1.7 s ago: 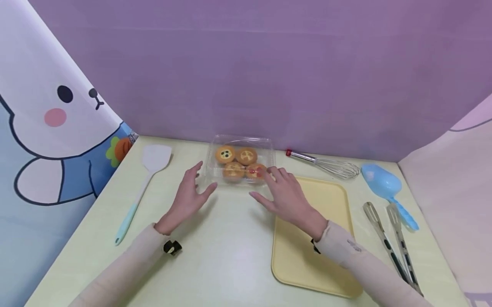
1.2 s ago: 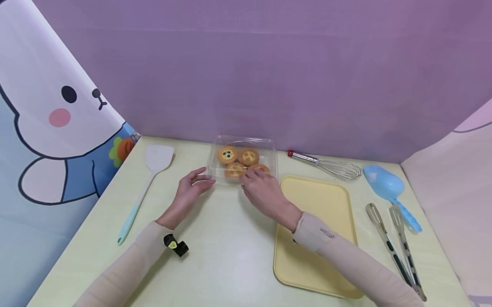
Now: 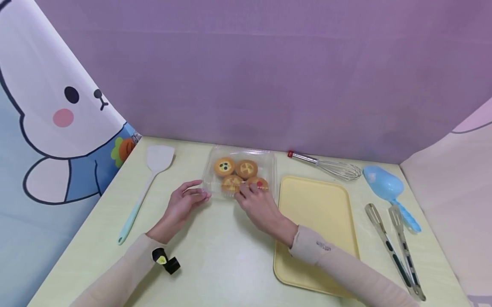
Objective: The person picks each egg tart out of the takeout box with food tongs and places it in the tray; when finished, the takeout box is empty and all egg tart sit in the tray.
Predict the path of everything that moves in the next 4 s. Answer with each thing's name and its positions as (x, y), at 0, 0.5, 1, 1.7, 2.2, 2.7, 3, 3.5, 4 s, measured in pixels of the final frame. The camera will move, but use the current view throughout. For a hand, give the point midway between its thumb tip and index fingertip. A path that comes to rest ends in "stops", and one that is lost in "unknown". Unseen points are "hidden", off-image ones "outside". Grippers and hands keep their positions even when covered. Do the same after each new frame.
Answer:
clear plastic takeout box: (240, 174) (237, 179) (238, 180) (236, 180) (237, 178) (237, 174) (238, 176) (235, 192) (235, 199)
egg tart with yellow wedges: (231, 185) (230, 191) (230, 193) (230, 193) (230, 193) (230, 193) (228, 202) (223, 224) (222, 227)
egg tart with blueberries: (224, 167) (222, 173) (222, 175) (222, 175) (222, 175) (222, 175) (220, 181) (215, 201) (215, 203)
egg tart with yellow wedges: (246, 169) (244, 174) (244, 175) (244, 175) (244, 175) (244, 175) (243, 183) (240, 203) (240, 205)
left hand: (201, 188) (199, 197) (199, 198) (198, 198) (196, 172) (203, 172) (201, 179) (194, 197) (194, 198)
right hand: (240, 196) (239, 202) (239, 200) (240, 180) (265, 153) (278, 141) (279, 146) (275, 155) (275, 166)

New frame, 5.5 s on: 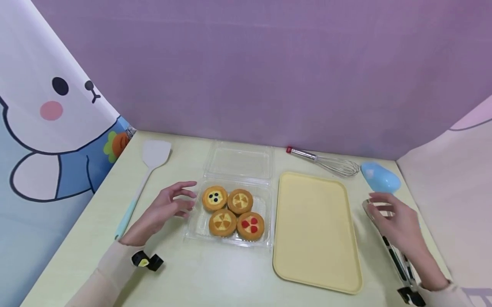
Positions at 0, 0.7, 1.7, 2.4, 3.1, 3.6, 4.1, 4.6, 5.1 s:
metal food tongs: (394, 246) (394, 246) (382, 228) (345, 200) (288, 194) (259, 200) (246, 193) (239, 191) (240, 192)
right hand: (368, 201) (393, 238) (380, 226) (342, 200) (283, 195) (256, 201) (244, 201) (235, 196) (237, 197)

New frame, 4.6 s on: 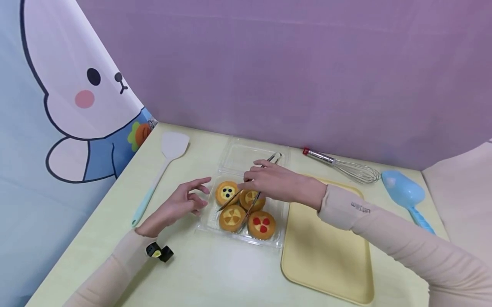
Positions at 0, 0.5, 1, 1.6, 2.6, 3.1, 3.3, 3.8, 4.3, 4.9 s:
metal food tongs: (252, 189) (253, 190) (252, 189) (251, 192) (259, 195) (263, 194) (272, 191) (315, 184) (351, 182) (352, 188)
egg tart with yellow wedges: (232, 219) (234, 219) (235, 219) (231, 219) (232, 218) (234, 210) (242, 204) (274, 188) (313, 178) (313, 183)
right hand: (248, 194) (249, 195) (250, 194) (249, 196) (254, 199) (262, 193) (271, 192) (307, 184) (346, 183) (344, 189)

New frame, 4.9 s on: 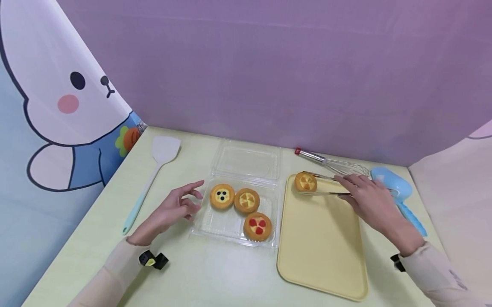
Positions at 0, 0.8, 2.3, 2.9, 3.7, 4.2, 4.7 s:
metal food tongs: (344, 187) (342, 187) (342, 186) (344, 188) (312, 187) (268, 193) (258, 193)
right hand: (336, 188) (334, 188) (332, 187) (335, 189) (304, 187) (258, 195) (246, 195)

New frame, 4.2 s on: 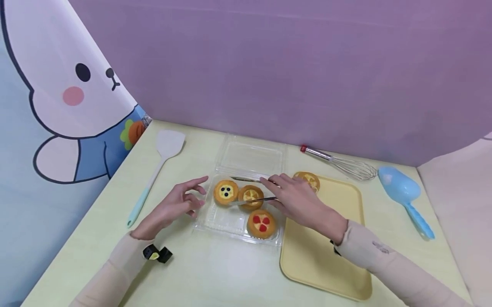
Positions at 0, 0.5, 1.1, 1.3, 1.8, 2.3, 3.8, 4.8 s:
metal food tongs: (273, 191) (262, 191) (256, 199) (255, 199) (256, 207) (260, 207) (387, 209) (383, 211)
egg tart with blueberries: (226, 193) (225, 193) (223, 204) (223, 204) (224, 211) (227, 210) (347, 189) (345, 193)
right hand: (262, 192) (250, 192) (249, 202) (247, 202) (249, 208) (254, 208) (380, 207) (376, 210)

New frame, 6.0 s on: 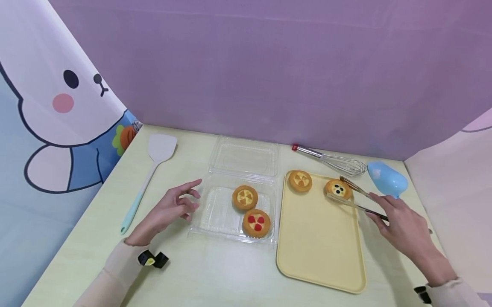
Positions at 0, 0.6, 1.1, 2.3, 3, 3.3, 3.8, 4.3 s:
metal food tongs: (375, 206) (377, 206) (380, 205) (289, 191) (271, 192) (268, 192) (268, 192) (261, 197)
egg tart with yellow wedges: (244, 198) (244, 198) (244, 198) (244, 198) (232, 198) (232, 198) (232, 198) (225, 203)
right hand: (368, 205) (370, 205) (372, 206) (281, 193) (262, 193) (259, 192) (259, 194) (253, 198)

